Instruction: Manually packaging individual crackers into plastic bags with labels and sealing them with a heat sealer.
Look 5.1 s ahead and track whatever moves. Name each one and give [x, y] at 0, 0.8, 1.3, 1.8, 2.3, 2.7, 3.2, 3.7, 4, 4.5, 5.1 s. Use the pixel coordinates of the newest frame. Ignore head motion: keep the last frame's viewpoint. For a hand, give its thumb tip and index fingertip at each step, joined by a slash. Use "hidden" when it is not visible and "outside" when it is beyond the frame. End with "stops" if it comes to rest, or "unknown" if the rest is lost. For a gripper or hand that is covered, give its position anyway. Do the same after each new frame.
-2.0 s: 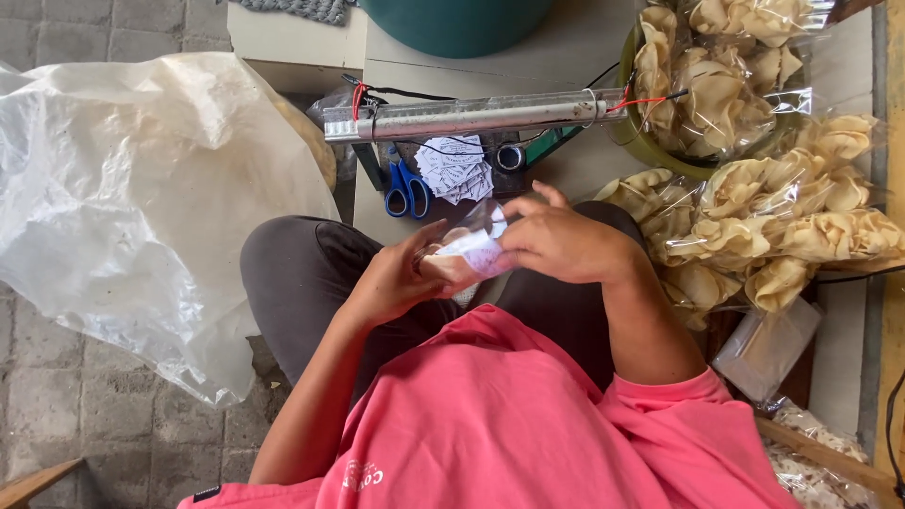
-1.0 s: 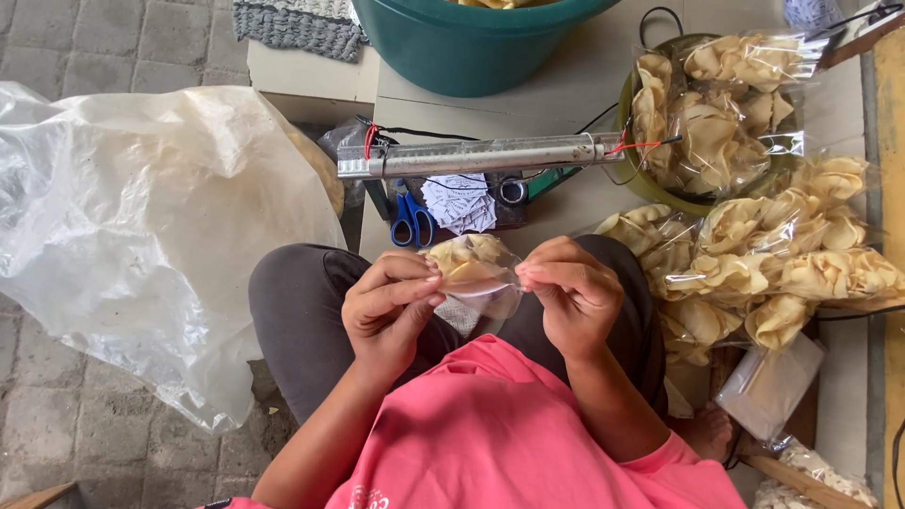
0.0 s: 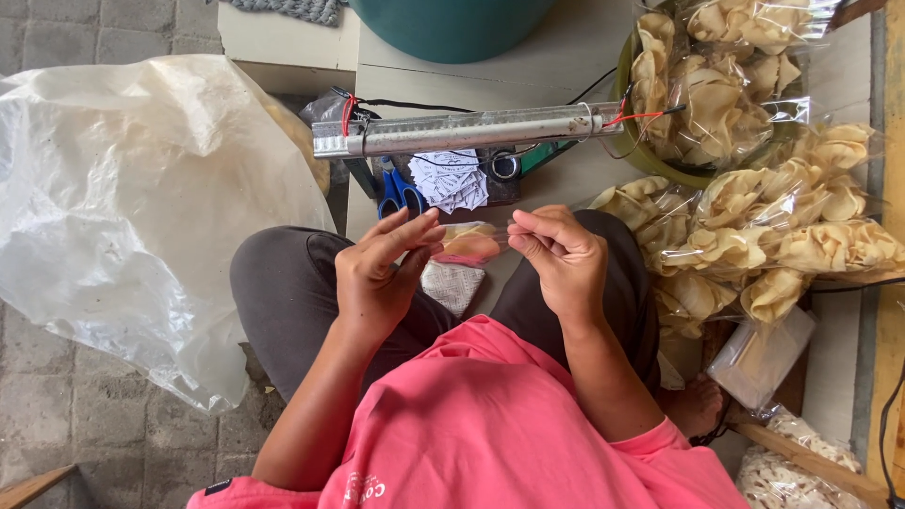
clear bag of crackers: [467, 245] [460, 242] [472, 219] [472, 218] [470, 221] [449, 256] [458, 272] hidden hidden hidden hidden
clear bag of crackers: [735, 195] [735, 195] [735, 195] [735, 195] [735, 195] [735, 195] [735, 195] [735, 195] [735, 195] [725, 216] [455, 313]
printed paper label: [460, 259] [463, 239] [473, 216] [473, 214] [466, 237] [449, 267] [467, 284] hidden hidden hidden hidden
left hand: [435, 240]/[436, 207] [407, 182]/[413, 185] [414, 160]/[414, 162] [414, 157]/[414, 159] [446, 200]/[445, 208] [365, 214]/[374, 220] [472, 276]/[442, 224] [115, 299]/[143, 248] [165, 267]/[179, 224] [289, 257]/[285, 223] [445, 344]/[457, 300]
right hand: [509, 235]/[514, 216] [523, 174]/[522, 182] [533, 146]/[530, 155] [533, 144]/[529, 151] [500, 193]/[529, 164] [516, 263]/[520, 198] [469, 315]/[469, 256] outside [739, 172]/[774, 166] [758, 232]/[757, 237] [484, 208]/[461, 214]

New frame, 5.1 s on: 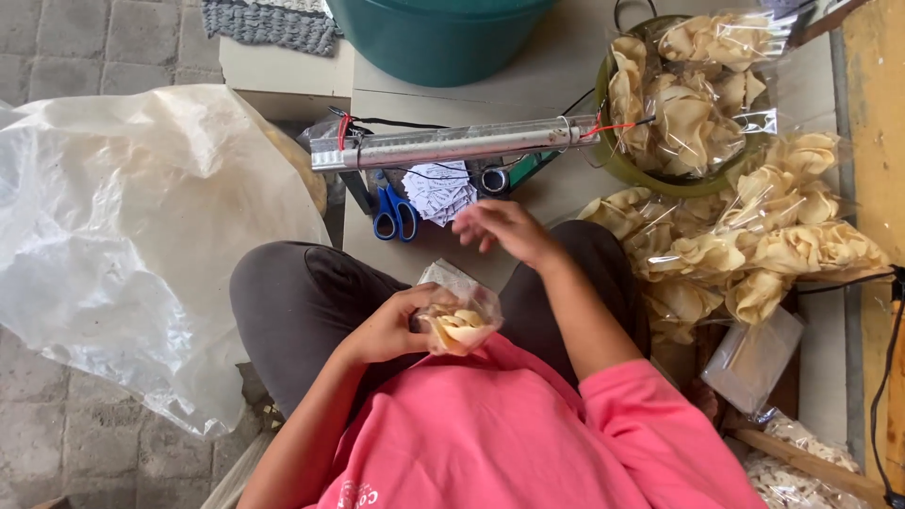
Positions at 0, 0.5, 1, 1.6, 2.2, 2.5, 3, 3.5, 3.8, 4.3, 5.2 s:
clear bag of crackers: [458, 320] [432, 295] [424, 286] [452, 277] [450, 277] [455, 254] [468, 264] [462, 249] [473, 255] [470, 236] [470, 232]
printed paper label: hidden hidden hidden [472, 278] [470, 283] [475, 277] [484, 267] [475, 253] [485, 259] [473, 212] [478, 215]
left hand: [449, 350]/[459, 306] [404, 301]/[425, 273] [420, 305]/[423, 260] [453, 304]/[446, 252] [429, 289]/[409, 214] [436, 265]/[435, 248] [438, 248]/[437, 247] [428, 245]/[437, 236] [439, 247]/[434, 250] [412, 186]/[414, 188] [411, 183]/[415, 189]
right hand: [483, 217]/[461, 225] [455, 193]/[455, 166] [473, 193]/[475, 189] [484, 276]/[482, 282] [470, 248]/[465, 241] [486, 247]/[483, 245] [538, 220]/[530, 233] [495, 231]/[493, 218] [508, 222]/[512, 225] [520, 167]/[516, 178] [528, 165]/[525, 170]

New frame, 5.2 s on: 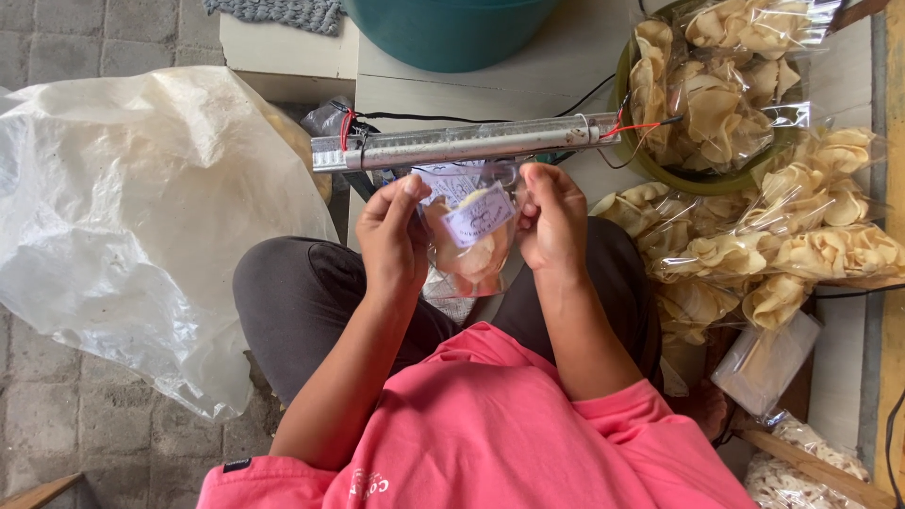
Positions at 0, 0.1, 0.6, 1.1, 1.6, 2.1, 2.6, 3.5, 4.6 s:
clear bag of crackers: [470, 233] [466, 241] [462, 306] hidden hidden hidden hidden hidden hidden
clear bag of crackers: [721, 256] [721, 256] [721, 256] [721, 256] [721, 256] [730, 268] [439, 306] [483, 325] [462, 289]
printed paper label: [478, 216] [475, 234] [472, 315] hidden hidden hidden hidden hidden hidden
left hand: [409, 183]/[413, 188] [423, 206]/[426, 212] [441, 292]/[437, 288] [328, 295]/[326, 250] [361, 283]/[360, 243] [424, 311]/[424, 265] [438, 327]/[417, 261] [463, 371]/[487, 275] [463, 328]/[467, 248]
right hand: [531, 166]/[528, 170] [520, 192]/[532, 176] [514, 312]/[517, 250] outside [771, 237]/[769, 230] [728, 269]/[742, 243] [500, 254]/[495, 246] [472, 194]/[482, 184] [483, 305]/[495, 302]

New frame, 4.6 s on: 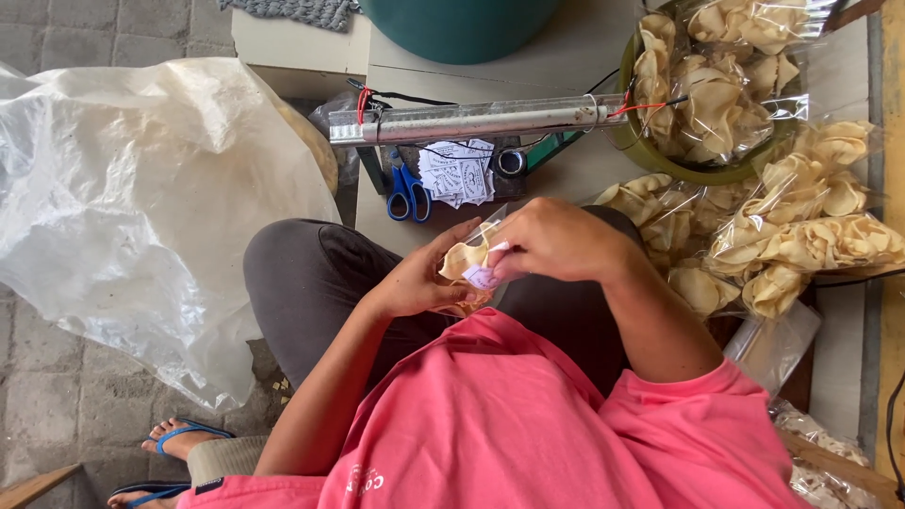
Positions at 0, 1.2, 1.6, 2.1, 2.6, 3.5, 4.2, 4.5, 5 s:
clear bag of crackers: [472, 264] [483, 258] [481, 264] [477, 251] [482, 251] [475, 263] [466, 249] [471, 221] [472, 214]
printed paper label: [482, 271] hidden hidden [473, 272] hidden hidden [474, 256] [479, 218] [482, 209]
left hand: [473, 303]/[477, 226] [450, 269]/[458, 259] [430, 258]/[433, 265] [438, 239]/[458, 235] [464, 253]/[462, 251] [437, 236]/[457, 243] [433, 198]/[431, 204] [420, 167]/[422, 169] [420, 159]/[422, 162]
right hand: [494, 274]/[507, 272] [548, 251]/[535, 246] [559, 256]/[543, 263] [544, 228]/[526, 230] [516, 250]/[521, 247] [549, 221]/[529, 234] [522, 194]/[524, 201] [526, 153]/[524, 159] [531, 145]/[530, 151]

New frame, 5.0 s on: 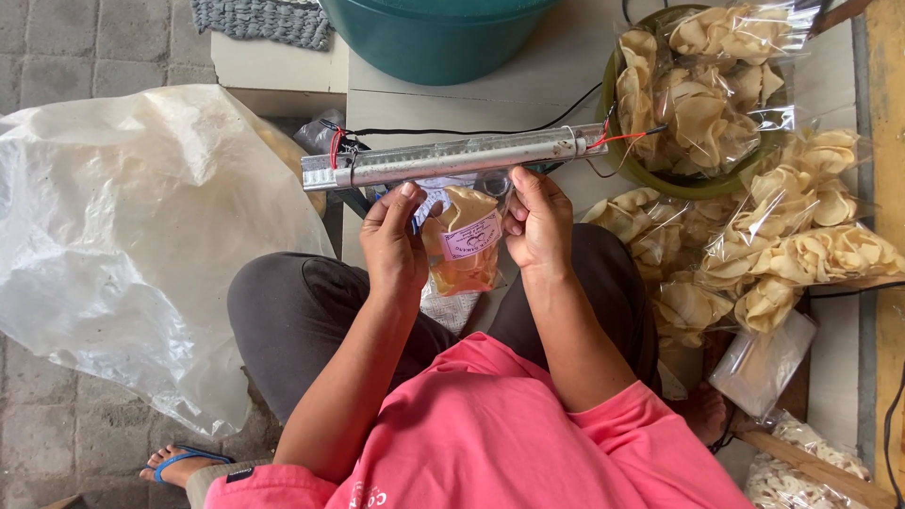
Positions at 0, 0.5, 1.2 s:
left hand: [407, 188]/[409, 190] [408, 186]/[410, 189] [452, 258]/[446, 260]
right hand: [519, 171]/[518, 176] [520, 172]/[520, 178] [460, 260]/[475, 236]

